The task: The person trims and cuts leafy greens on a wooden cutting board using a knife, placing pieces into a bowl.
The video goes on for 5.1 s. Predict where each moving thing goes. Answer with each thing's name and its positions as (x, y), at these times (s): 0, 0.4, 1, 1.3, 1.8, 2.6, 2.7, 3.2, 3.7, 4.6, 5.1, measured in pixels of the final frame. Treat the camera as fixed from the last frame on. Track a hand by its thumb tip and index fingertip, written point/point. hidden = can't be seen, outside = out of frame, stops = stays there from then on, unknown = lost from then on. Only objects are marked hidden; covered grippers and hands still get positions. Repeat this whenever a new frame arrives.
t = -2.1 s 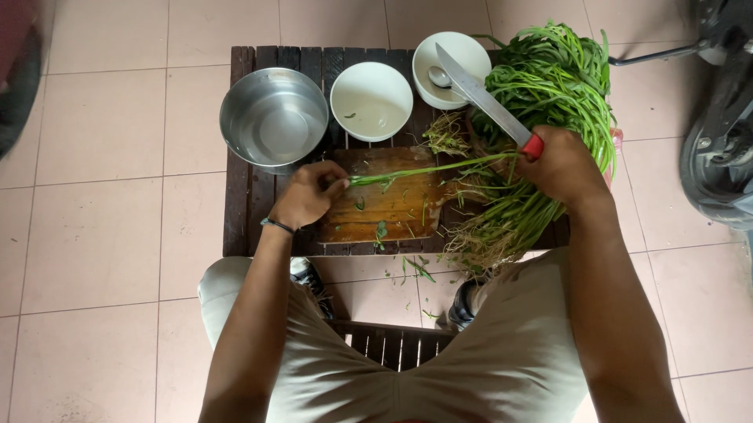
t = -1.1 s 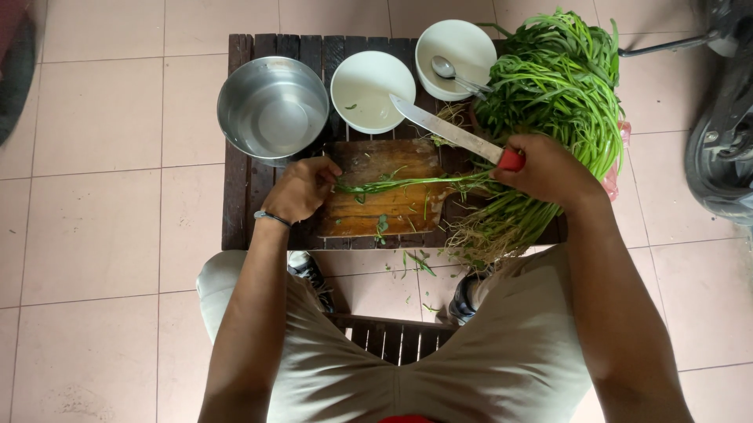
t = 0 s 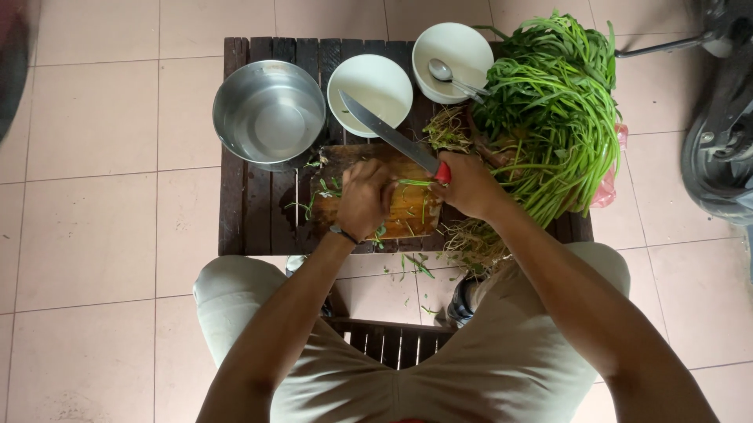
red-handled knife: (414, 152) (438, 118) (516, 96) (504, 98) (459, 116) (395, 160) (393, 156) (404, 146) (423, 143) (654, 93) (651, 95)
leafy green stalk: (408, 182) (405, 163) (414, 133) (420, 140) (413, 173) (394, 192) (394, 191) (396, 195) (387, 188) (373, 178) (380, 180)
left hand: (395, 185)/(393, 179) (387, 172)/(381, 168) (379, 176)/(377, 169) (388, 180)/(370, 142) (399, 190)/(402, 192) (404, 195)/(402, 200) (403, 193)/(403, 200) (399, 197)/(400, 215) (385, 184)/(386, 197) (370, 186)/(376, 165) (378, 192)/(382, 169)
right hand: (430, 189)/(438, 177) (429, 171)/(437, 161) (471, 139)/(487, 136) (465, 150)/(491, 150) (445, 177)/(447, 168) (404, 196)/(412, 187) (403, 196)/(410, 187) (408, 201)/(423, 195) (420, 205)/(442, 193) (592, 80)/(616, 95) (587, 87)/(614, 98)

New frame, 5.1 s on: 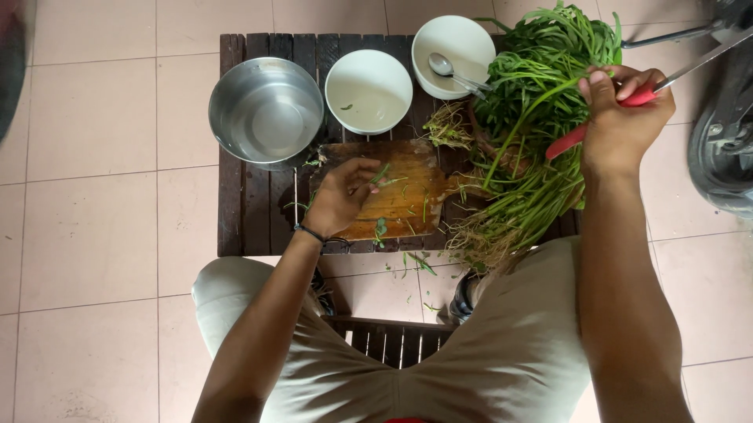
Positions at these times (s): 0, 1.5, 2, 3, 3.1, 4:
red-handled knife: (665, 83) (581, 104) (513, 90) (500, 90) (497, 90) (411, 191)
leafy green stalk: (378, 175) (377, 187) (380, 194) (367, 177) (360, 177) (323, 187)
long green stem: (529, 108) (517, 124) (524, 99) stops
left hand: (375, 188)/(379, 163) (357, 179)/(363, 153) (378, 202)/(386, 179) (363, 180)/(363, 162) (360, 184)/(358, 163) (376, 175)/(372, 169)
right hand: (596, 75)/(625, 87) (543, 93)/(557, 104) (479, 120)/(509, 131) (489, 121)/(496, 121) (489, 126)/(491, 118) (435, 216)/(442, 218)

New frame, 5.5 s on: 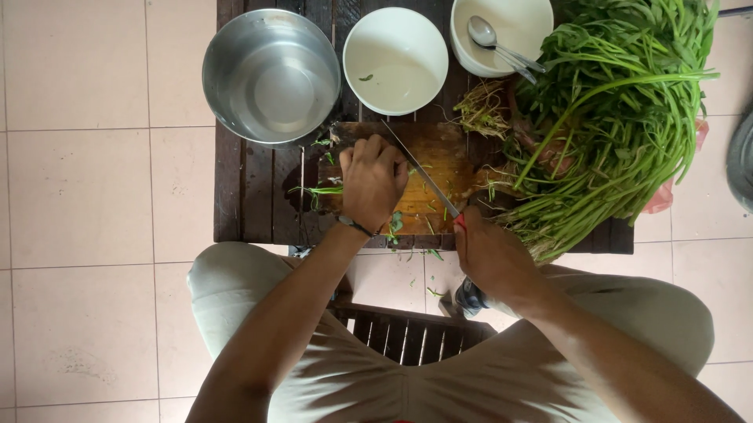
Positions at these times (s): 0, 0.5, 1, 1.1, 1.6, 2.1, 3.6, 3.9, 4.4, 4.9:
red-handled knife: (438, 192) (450, 187) (474, 192) (477, 195) (472, 198) (467, 193) (443, 196) (450, 193) (524, 126) (484, 152)
leafy green stalk: (334, 190) (336, 187) (360, 186) (360, 186) (360, 186) (371, 178) (317, 194) (321, 195) (376, 197) (376, 197)
small cut stem piece: hidden hidden hidden hidden hidden hidden hidden hidden (397, 61) (386, 74)
left hand: (403, 162)/(399, 160) (403, 161)/(401, 153) (382, 68)/(395, 62) (384, 64)/(401, 55) (386, 72)/(404, 55) (385, 162)/(380, 149) (388, 169)/(379, 152) (387, 164)/(382, 158) (390, 58)/(391, 57) (372, 142)/(368, 134)
right hand: (458, 228)/(466, 231) (471, 221)/(479, 222) (500, 224)/(509, 226) (498, 226)/(507, 223) (498, 229)/(507, 226) (491, 223)/(501, 224) (469, 236)/(474, 234) (478, 234)/(484, 232) (537, 189)/(538, 191) (507, 211)/(513, 210)

